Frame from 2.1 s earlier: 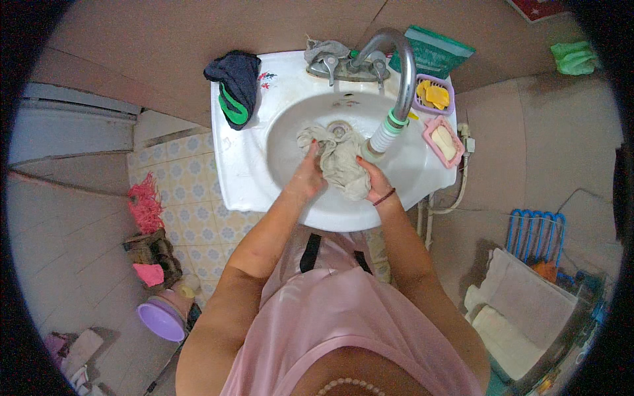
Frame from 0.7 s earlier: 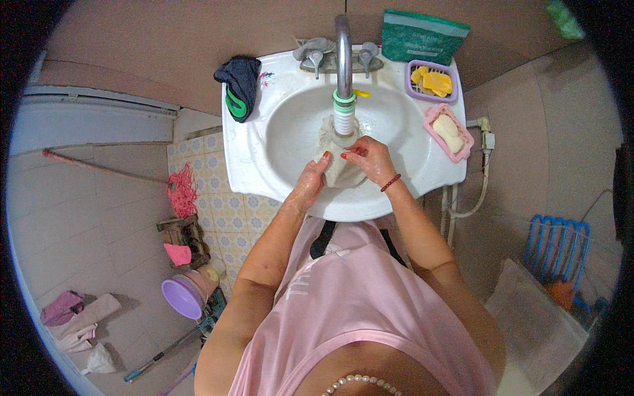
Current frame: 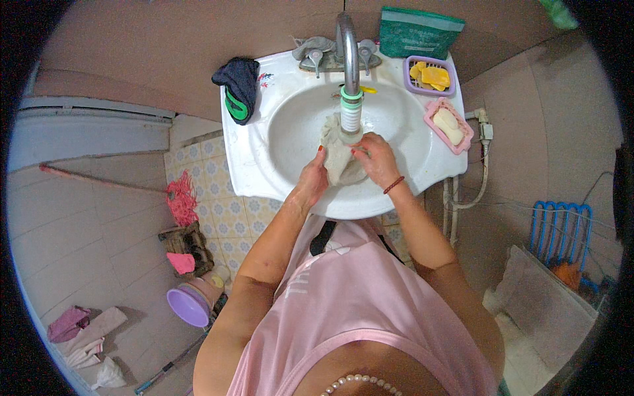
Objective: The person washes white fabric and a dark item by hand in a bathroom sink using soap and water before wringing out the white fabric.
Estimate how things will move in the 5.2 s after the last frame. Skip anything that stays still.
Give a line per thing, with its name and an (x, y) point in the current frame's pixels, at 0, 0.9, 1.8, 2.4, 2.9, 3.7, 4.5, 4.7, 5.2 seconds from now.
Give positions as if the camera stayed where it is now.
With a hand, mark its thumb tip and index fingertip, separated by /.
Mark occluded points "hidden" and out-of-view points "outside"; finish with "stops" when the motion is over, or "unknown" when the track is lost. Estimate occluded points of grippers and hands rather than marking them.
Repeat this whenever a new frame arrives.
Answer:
off-white fabric garment: (340, 158) (319, 147) (323, 161) (304, 164) (333, 160) (346, 150) (332, 169) (334, 172) (339, 169)
left hand: (323, 148)/(339, 149) (273, 126)/(283, 127) (257, 171)/(261, 159) (265, 168)/(262, 167) (295, 147)/(302, 149) (317, 138)/(338, 140) (295, 214)/(299, 212) (297, 221)/(299, 218) (295, 202)/(304, 192)
right hand: (353, 151)/(358, 149) (387, 146)/(392, 140) (394, 140)/(393, 140) (331, 174)/(331, 168) (374, 150)/(369, 148) (317, 144)/(323, 137) (392, 172)/(390, 172) (403, 170)/(401, 169) (403, 177)/(406, 172)

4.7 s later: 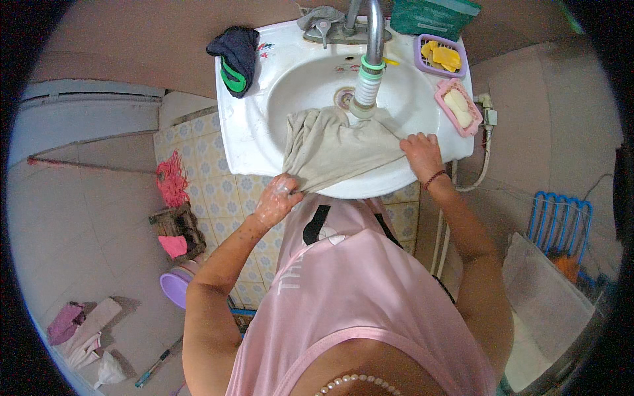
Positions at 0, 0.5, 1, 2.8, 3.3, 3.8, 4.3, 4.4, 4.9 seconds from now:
off-white fabric garment: (337, 148) (342, 146) (346, 143) (326, 113) (319, 114) (319, 109) (333, 107) (332, 106) (339, 101)
left hand: (296, 200)/(298, 198) (294, 181)/(305, 170) (327, 182)/(329, 162) (353, 109)/(363, 115) (343, 110)/(349, 116) (338, 106)/(350, 111) (335, 116)/(342, 113) (335, 111)/(344, 108) (361, 112)/(365, 110)
right hand: (408, 150)/(405, 148) (410, 157)/(412, 152) (401, 148)/(401, 125) (355, 100)/(359, 107) (349, 107)/(352, 107) (332, 132)/(335, 122) (312, 125)/(318, 121) (325, 117)/(331, 114) (356, 107)/(358, 96)

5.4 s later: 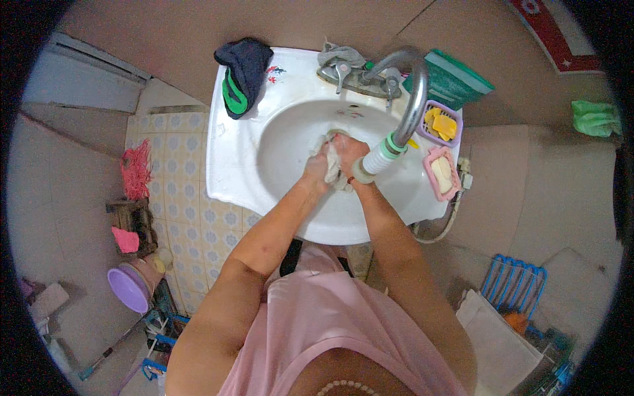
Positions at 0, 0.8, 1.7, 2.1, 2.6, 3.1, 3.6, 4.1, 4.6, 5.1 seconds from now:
off-white fabric garment: (332, 160) (323, 160) (323, 160) (323, 160) (323, 160) (323, 160) (323, 160) (334, 148) (334, 145) (329, 162)
left hand: (328, 144)/(338, 143) (355, 158)/(363, 158) (340, 141)/(354, 141) (354, 145)/(353, 141) (346, 201)/(352, 184) (289, 194)/(297, 175) (209, 157)/(211, 137) (231, 172)/(221, 145) (318, 180)/(319, 156) (306, 207)/(305, 200)
right hand: (335, 140)/(338, 140) (404, 105)/(401, 115) (348, 150)/(341, 147) (335, 191)/(348, 168) (346, 213)/(368, 192) (272, 212)/(280, 187) (268, 136)/(294, 117) (322, 141)/(336, 133) (351, 159)/(336, 150) (351, 168)/(344, 162)

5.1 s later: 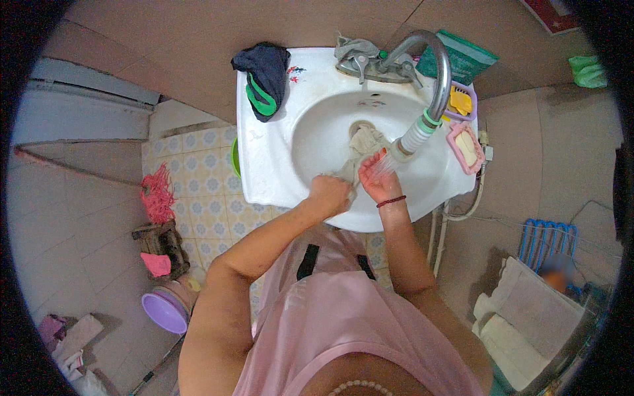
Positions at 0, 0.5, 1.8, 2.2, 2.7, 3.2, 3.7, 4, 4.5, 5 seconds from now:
off-white fabric garment: (359, 152) (339, 174) (303, 163) (311, 176) (298, 168) (302, 164) (305, 164) stops
left hand: (343, 200)/(341, 194) (305, 212)/(318, 200) (265, 172)/(263, 162) (307, 196)/(306, 182) (286, 179)/(284, 173) (291, 177)/(286, 168) stops
right hand: (381, 156)/(373, 150) (366, 146)/(369, 130) (376, 144)/(378, 136) (386, 143)/(393, 137) (407, 110)/(419, 98) (407, 104)/(414, 90) (383, 127)/(369, 134) (385, 124)/(374, 128) (377, 136)/(388, 124) (363, 141)/(365, 133)

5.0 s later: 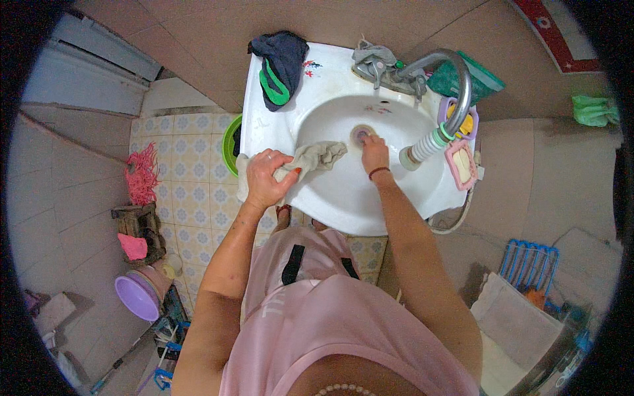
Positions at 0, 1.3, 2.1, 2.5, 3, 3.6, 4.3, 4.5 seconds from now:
off-white fabric garment: (307, 159) (281, 165) (281, 165) (281, 165) (281, 165) (281, 165) (281, 165) (304, 157)
left hand: (296, 171)/(289, 164) (354, 172)/(347, 151) (343, 171)/(338, 172) (356, 178)/(348, 179) (432, 198)/(426, 196) (431, 196)/(425, 193) (331, 195)/(338, 153) (309, 202)/(317, 167)
right hand: (361, 146)/(363, 139) (386, 152)/(353, 147) (350, 185)/(349, 172) (377, 183)/(378, 180) (446, 204)/(445, 203) (446, 219)/(456, 209) (446, 190)/(437, 185) (420, 117)/(399, 118)

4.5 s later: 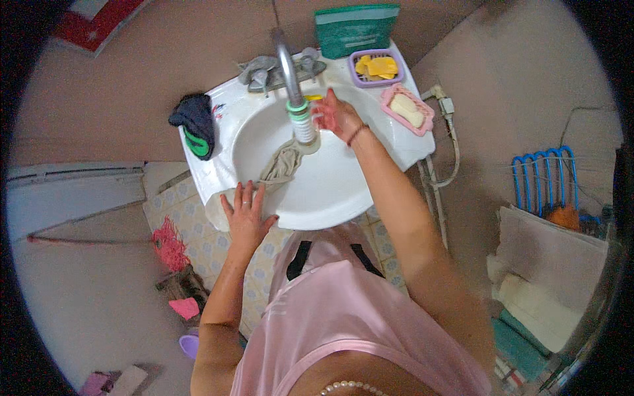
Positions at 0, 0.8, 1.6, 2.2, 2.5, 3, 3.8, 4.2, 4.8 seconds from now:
off-white fabric garment: (271, 176) (303, 167) (305, 152) (330, 162) (327, 169) (326, 162) (324, 174) stops
left hand: (273, 217)/(262, 186) (294, 159)/(291, 148) (285, 149)/(304, 152) (302, 148)/(320, 145) (298, 145)/(318, 145) (300, 154)/(304, 155) (307, 167)/(299, 161) stops
right hand: (334, 90)/(318, 102) (336, 73)/(312, 76) (305, 168)/(307, 157) (311, 141)/(313, 139) (310, 182)/(305, 170) (307, 139)/(304, 144) (313, 141)/(317, 137) (309, 135)/(310, 131) (319, 144)/(315, 138)

